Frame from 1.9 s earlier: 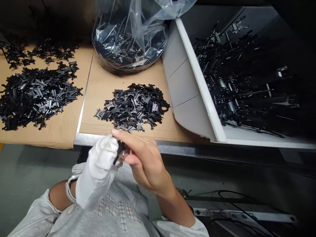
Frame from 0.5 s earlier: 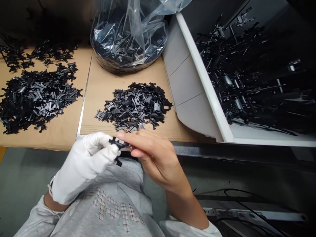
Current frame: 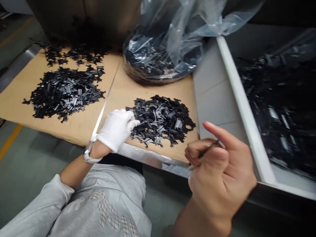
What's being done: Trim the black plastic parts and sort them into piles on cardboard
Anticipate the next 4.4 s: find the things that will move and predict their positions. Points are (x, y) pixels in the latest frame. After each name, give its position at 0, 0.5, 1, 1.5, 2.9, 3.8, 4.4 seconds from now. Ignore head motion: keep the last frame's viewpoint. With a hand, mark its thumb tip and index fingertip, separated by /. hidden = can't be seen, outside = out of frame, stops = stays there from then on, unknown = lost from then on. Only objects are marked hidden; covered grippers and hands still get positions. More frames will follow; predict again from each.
small metal trimming knife: (206, 153) (191, 151) (157, 141) (162, 140) (153, 165) (155, 171) (180, 163)
black plastic part: hidden hidden (82, 104) (131, 136) (144, 163) (147, 168) (149, 167)
left hand: (136, 121)/(130, 126) (85, 103)/(78, 97) (81, 92)/(83, 98) (125, 124)/(129, 136) (151, 148)/(148, 161) (164, 152)/(149, 170) (162, 154)/(149, 161)
right hand: (208, 141)/(199, 121) (195, 143)/(189, 125) (142, 138)/(136, 132) (137, 131)/(133, 132) (149, 174)/(131, 144) (145, 178)/(131, 145) (158, 178)/(139, 146)

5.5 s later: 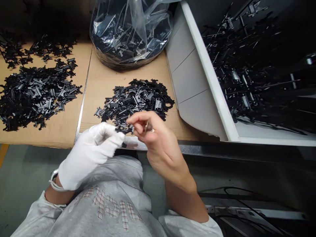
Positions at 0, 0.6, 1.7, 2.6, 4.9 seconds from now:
small metal trimming knife: (148, 128) (132, 142) (175, 132) (128, 141) (134, 166)
black plastic part: (123, 134) (120, 142) hidden hidden hidden
black plastic part: hidden hidden hidden (106, 138) (123, 161)
left hand: (129, 133)/(116, 142) (119, 137)/(114, 146) (60, 104)/(61, 102) (105, 142)/(106, 138) (122, 147)/(124, 162)
right hand: (145, 128)/(126, 123) (129, 144)/(117, 133) (171, 125)/(161, 119) (103, 131)/(103, 128) (128, 174)/(111, 148)

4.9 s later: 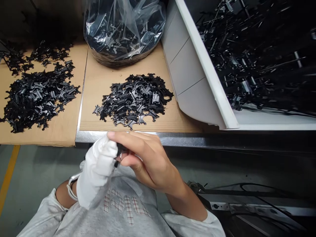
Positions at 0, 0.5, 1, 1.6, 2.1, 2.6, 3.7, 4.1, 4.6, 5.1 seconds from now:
small metal trimming knife: (124, 155) (123, 156) (124, 154) (149, 128) (146, 124) (129, 137) (157, 132) (156, 114) (158, 119) (146, 123)
black plastic part: (119, 153) (118, 154) (116, 151) (122, 142) (123, 132) (118, 137) hidden hidden hidden hidden
small heap of black plastic parts: (134, 99) (134, 99) (134, 99) (134, 99) (134, 99) (134, 99) (137, 99) (143, 92) (137, 95) (137, 95)
left hand: (117, 140)/(121, 155) (116, 140)/(121, 154) (119, 135)/(119, 151) (117, 127)/(122, 144) (124, 131)/(117, 140) (116, 132)/(111, 141) (122, 126)/(104, 96) (135, 100)/(119, 76) (61, 96)/(59, 88) (71, 100)/(70, 101)
right hand: (118, 162)/(102, 139) (116, 164)/(101, 140) (123, 162)/(102, 137) (121, 135)/(131, 141) (122, 127)/(129, 134) (128, 140)/(111, 127) (125, 126)/(140, 109) (138, 110)/(148, 95) (153, 120)/(148, 121) (144, 125)/(141, 127)

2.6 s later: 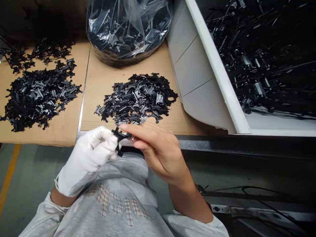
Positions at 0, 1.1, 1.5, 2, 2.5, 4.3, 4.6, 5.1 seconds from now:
small metal trimming knife: (132, 141) (161, 134) (159, 115) (162, 121) (150, 125) (132, 147) stops
small heap of black plastic parts: (138, 98) (140, 99) (146, 92) (141, 95) stops
left hand: (118, 135)/(112, 143) (124, 127)/(106, 96) (138, 101)/(121, 75) (61, 95)/(60, 86) (72, 100)/(71, 100) (122, 140)/(128, 145) (137, 137)/(140, 152) (128, 138)/(133, 151)
right hand: (132, 144)/(114, 130) (127, 127)/(142, 110) (140, 110)/(151, 95) (157, 122)/(151, 122) (148, 126)/(143, 129) (131, 153)/(107, 124) (126, 156)/(110, 116) (128, 154)/(111, 131)

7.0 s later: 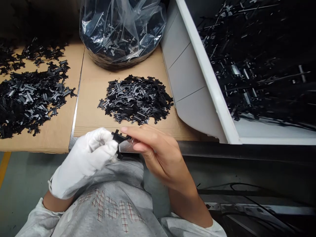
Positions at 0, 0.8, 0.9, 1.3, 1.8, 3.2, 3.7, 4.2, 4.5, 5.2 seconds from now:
small metal trimming knife: (132, 142) (176, 126) (172, 126) (159, 129) (140, 129) (123, 149) (129, 151) (128, 153) (127, 149) (151, 133)
black plastic part: hidden hidden hidden hidden (114, 128) hidden hidden hidden (123, 143) (125, 147)
left hand: (118, 146)/(111, 150) (103, 93)/(93, 97) (71, 97)/(67, 100) (61, 100)/(57, 104) (110, 127)/(110, 130) unknown
right hand: (128, 145)/(111, 133) (175, 118)/(162, 106) (171, 119)/(159, 107) (159, 121)/(148, 113) (114, 119)/(113, 118) (118, 154)/(104, 129) (122, 159)/(105, 123) (120, 160)/(105, 134) (124, 155)/(107, 134) (129, 134)/(127, 139)

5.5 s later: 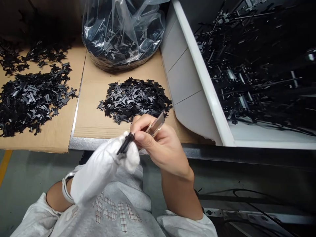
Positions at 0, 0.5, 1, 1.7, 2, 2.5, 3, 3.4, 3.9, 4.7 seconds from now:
small metal trimming knife: (153, 130) (151, 132) (133, 145) (156, 138) (139, 138) (129, 153) (129, 155) (135, 155) (172, 138) (158, 140)
black plastic part: (125, 144) (126, 146) (120, 144) (129, 152) (124, 144) (122, 151) (122, 153) (122, 154) hidden hidden
left hand: (131, 135)/(131, 148) (121, 135)/(128, 153) (121, 140)/(113, 154) (129, 141)/(132, 163) (129, 137)/(125, 156) (121, 139)/(126, 160) (119, 143)/(132, 158) (123, 144)/(135, 153) (122, 104)/(118, 112) (69, 96)/(68, 97)
right hand: (131, 132)/(134, 140) (132, 130)/(134, 141) (130, 148)/(114, 132) (133, 141)/(125, 149) (151, 158)/(116, 123) (121, 161)/(106, 133) (119, 160)/(102, 141) (130, 164)/(116, 130) (174, 137)/(151, 119) (155, 133)/(143, 124)

